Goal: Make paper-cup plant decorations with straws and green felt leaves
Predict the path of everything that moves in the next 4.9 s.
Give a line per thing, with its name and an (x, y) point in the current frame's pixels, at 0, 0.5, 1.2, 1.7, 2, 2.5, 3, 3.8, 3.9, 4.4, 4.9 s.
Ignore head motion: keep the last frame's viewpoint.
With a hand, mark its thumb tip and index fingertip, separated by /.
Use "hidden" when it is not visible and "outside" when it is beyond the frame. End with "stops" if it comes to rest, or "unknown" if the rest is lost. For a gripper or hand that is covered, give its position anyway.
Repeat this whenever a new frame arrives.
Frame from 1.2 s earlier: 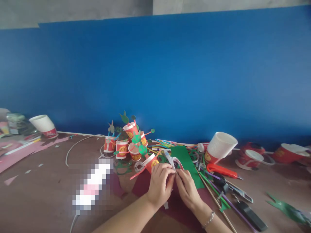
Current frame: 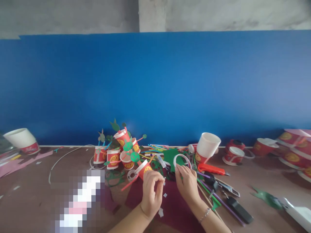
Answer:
white tape roll: (182, 163) (191, 169) stops
left hand: (160, 180)/(163, 181) (162, 179)/(163, 175) (160, 178)/(163, 176) (160, 177)/(164, 176) (162, 178)/(165, 179) (162, 178)/(165, 179) (162, 178)/(164, 179) (164, 177)/(164, 176) (163, 178)/(165, 182) (166, 182)/(167, 190) (164, 180)/(165, 186)
right hand: (177, 169)/(173, 168) (171, 176)/(168, 176) (172, 177)/(169, 179) (172, 174)/(168, 178) (170, 174)/(167, 177) (169, 177)/(166, 179) (169, 178)/(166, 180) (170, 178)/(169, 180) (170, 178)/(169, 182) (170, 175)/(171, 181) (168, 178)/(165, 179)

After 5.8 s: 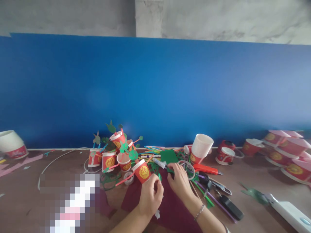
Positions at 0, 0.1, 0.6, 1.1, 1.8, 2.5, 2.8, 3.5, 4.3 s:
small white glue bottle: (159, 163) (159, 163) (168, 164) (163, 170) (163, 173) (162, 206) stops
small green felt circle: (159, 177) (160, 176) (157, 175) (158, 179) (156, 175) hidden hidden hidden (165, 150)
left hand: (160, 182)/(159, 188) (160, 182)/(159, 188) (157, 179)/(158, 184) (158, 181)/(157, 187) (155, 177)/(155, 184) (153, 180)/(156, 181) (153, 180)/(156, 177) (152, 175)/(152, 177) (149, 169)/(142, 163)
right hand: (170, 170)/(167, 172) (168, 168)/(163, 164) (171, 164)/(169, 163) (167, 169)/(164, 168) (168, 175)/(164, 170) (159, 163)/(161, 166) (158, 161)/(161, 165) unknown

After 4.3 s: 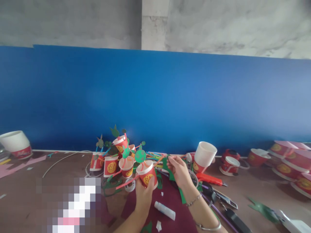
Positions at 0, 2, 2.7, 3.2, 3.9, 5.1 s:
red paper cup with straw arms and green felt top: (147, 175) (154, 180) stops
left hand: (151, 176)/(144, 170) (158, 182)/(152, 174) (159, 181)/(152, 174) (159, 182)/(152, 173) (160, 183)/(153, 172) (160, 184)/(153, 175)

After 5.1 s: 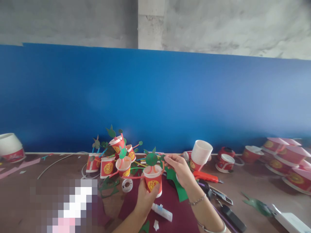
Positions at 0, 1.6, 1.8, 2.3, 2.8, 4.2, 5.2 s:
white tape roll: (187, 177) (187, 177) (187, 177) (187, 177) (187, 177) hidden (162, 175)
small white glue bottle: (162, 212) (162, 212) (162, 212) (162, 212) (160, 207) (168, 187) (168, 187)
red paper cup with straw arms and green felt top: (154, 180) hidden (160, 164) (157, 168) stops
left hand: (157, 183)/(151, 174) (150, 183)/(153, 178) (155, 189)/(157, 185) (155, 190)/(158, 183) (154, 188)/(154, 184) (158, 193)/(155, 189) (153, 182)/(155, 171)

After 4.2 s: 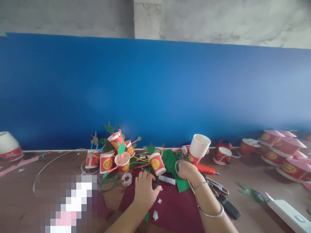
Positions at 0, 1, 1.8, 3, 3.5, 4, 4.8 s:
white tape roll: hidden (160, 169) (157, 170) (173, 172) (173, 173) stops
small green felt circle: hidden hidden hidden hidden hidden (145, 171) (151, 168)
left hand: (157, 186)/(155, 182) (152, 176)/(154, 166) (153, 175)/(154, 177) (146, 171)/(150, 173) (145, 171)/(149, 171) (140, 174)/(142, 164) (148, 171)/(149, 170)

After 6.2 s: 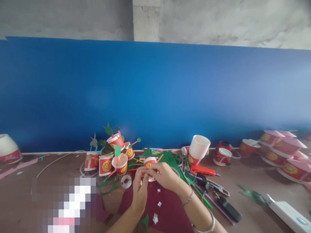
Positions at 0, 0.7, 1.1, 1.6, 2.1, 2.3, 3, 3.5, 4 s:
left hand: (147, 173)/(151, 174) (143, 169)/(144, 170) (145, 169)/(145, 171) (147, 174)/(149, 168) (147, 173)/(150, 171) (146, 172)/(148, 169) (148, 172)/(149, 176) stops
right hand: (149, 170)/(155, 179) (146, 232)/(146, 232) unknown

